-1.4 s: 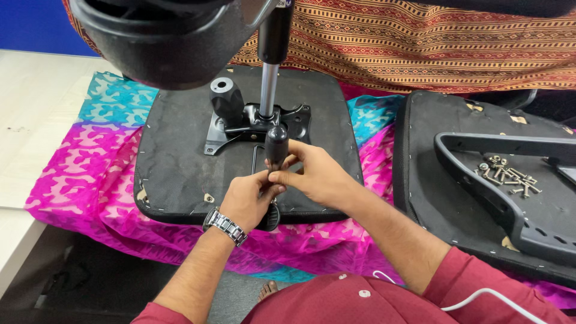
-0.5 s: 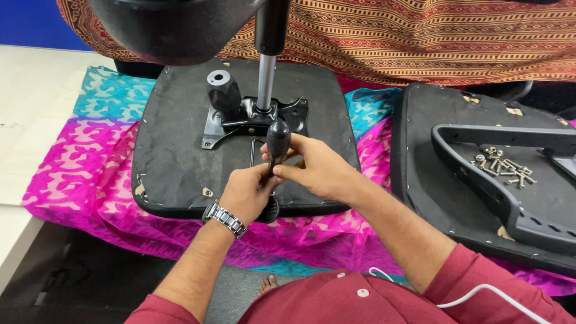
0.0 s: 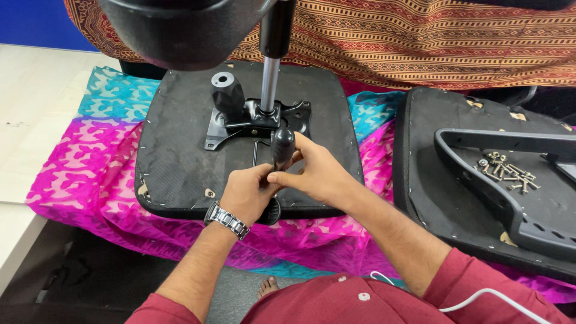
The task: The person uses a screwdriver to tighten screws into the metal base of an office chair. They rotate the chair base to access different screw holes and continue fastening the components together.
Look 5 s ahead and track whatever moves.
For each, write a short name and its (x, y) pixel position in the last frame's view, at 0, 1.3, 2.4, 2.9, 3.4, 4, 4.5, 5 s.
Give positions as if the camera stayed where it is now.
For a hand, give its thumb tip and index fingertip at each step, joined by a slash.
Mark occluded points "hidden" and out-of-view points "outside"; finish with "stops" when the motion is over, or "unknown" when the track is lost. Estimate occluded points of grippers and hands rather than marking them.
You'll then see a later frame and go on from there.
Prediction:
right hand: (276, 179)/(279, 154) (280, 180)/(276, 155) (277, 179)/(287, 159) (278, 180)/(272, 162) (275, 182)/(284, 160) (277, 180)/(287, 163) (274, 177)/(274, 161) (273, 188)/(273, 161)

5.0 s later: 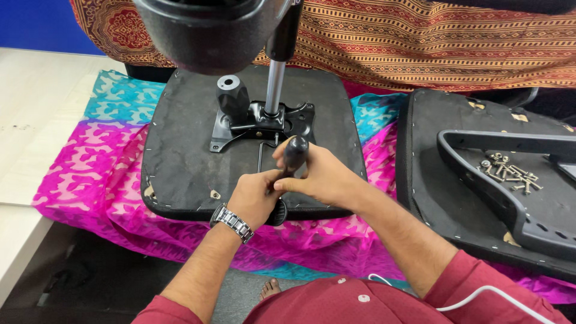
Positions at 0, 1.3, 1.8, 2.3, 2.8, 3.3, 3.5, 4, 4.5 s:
right hand: (278, 189)/(278, 163) (284, 180)/(279, 162) (279, 182)/(289, 164) (283, 182)/(282, 171) (281, 187)/(286, 163) (283, 181)/(284, 165) (282, 182)/(277, 161) (282, 182)/(290, 165) (278, 191)/(279, 164)

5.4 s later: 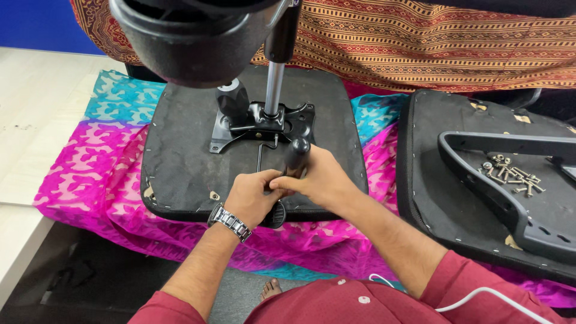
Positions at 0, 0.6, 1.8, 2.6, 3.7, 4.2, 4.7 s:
right hand: (281, 184)/(294, 170) (282, 190)/(281, 172) (281, 189)/(281, 167) (282, 186)/(292, 169) (282, 192)/(287, 169) (283, 186)/(289, 170) (281, 192)/(278, 169)

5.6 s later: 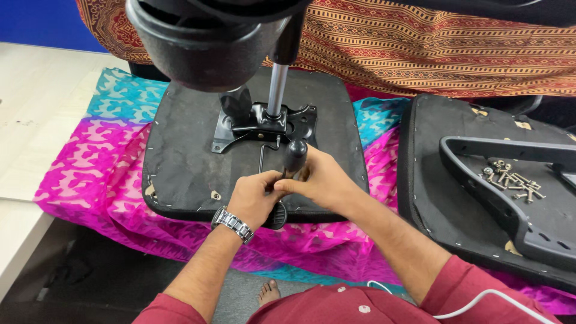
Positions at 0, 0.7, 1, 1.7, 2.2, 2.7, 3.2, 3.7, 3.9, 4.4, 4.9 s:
right hand: (281, 186)/(290, 167) (278, 187)/(286, 167) (279, 184)/(291, 167) (279, 188)/(287, 169) (282, 188)/(277, 173) (279, 188)/(290, 173) (279, 186)/(277, 170) (278, 189)/(286, 169) (276, 188)/(282, 171) (277, 191)/(277, 169) (278, 187)/(283, 170)

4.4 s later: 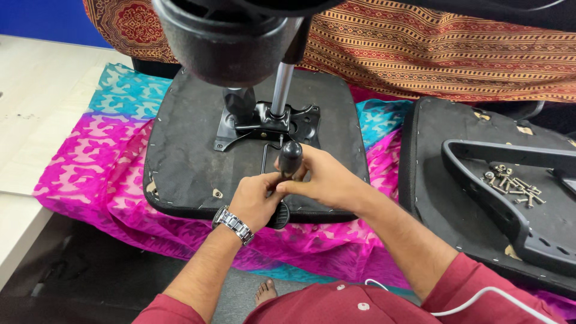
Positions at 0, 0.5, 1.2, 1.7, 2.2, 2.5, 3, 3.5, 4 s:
black-handled screwdriver: (290, 162) (291, 163) (290, 162) (290, 160) (290, 163) (291, 164) (293, 159) (325, 143) (342, 173)
left hand: (288, 187)/(287, 181) (291, 187)/(290, 175) (286, 188)/(288, 176) (287, 187)/(287, 179) (290, 188)/(287, 180) (288, 189)/(288, 177) (288, 187)/(288, 175) (289, 186)/(292, 171) (271, 156)/(263, 138)
right hand: (280, 191)/(280, 169) (281, 187)/(286, 170) (281, 187)/(291, 167) (280, 191)/(284, 167) (280, 191)/(282, 173) (279, 191)/(277, 174) (280, 184)/(291, 166) (305, 157)/(311, 154) (330, 181)/(328, 171)

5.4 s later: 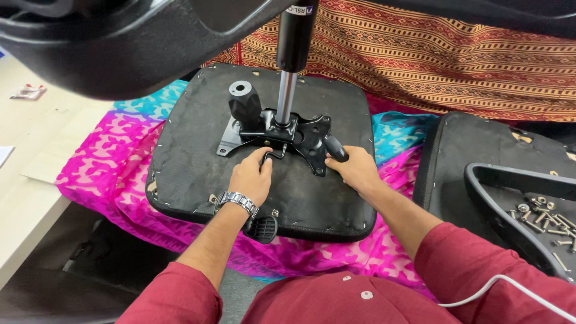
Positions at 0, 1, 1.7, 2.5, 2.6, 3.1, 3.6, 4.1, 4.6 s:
black-handled screwdriver: (338, 152) (334, 146) (332, 150) (318, 163) stops
left hand: (270, 160)/(270, 150) (272, 155)/(274, 146) (253, 161)/(255, 164) (227, 154)/(224, 154) (227, 154)/(225, 154) (226, 154)/(224, 155) (221, 160)/(208, 151) (219, 157)/(213, 152) (219, 156)/(213, 151)
right hand: (327, 162)/(331, 159) (324, 157)/(327, 159) (322, 160)/(330, 155) (312, 173)/(319, 163) stops

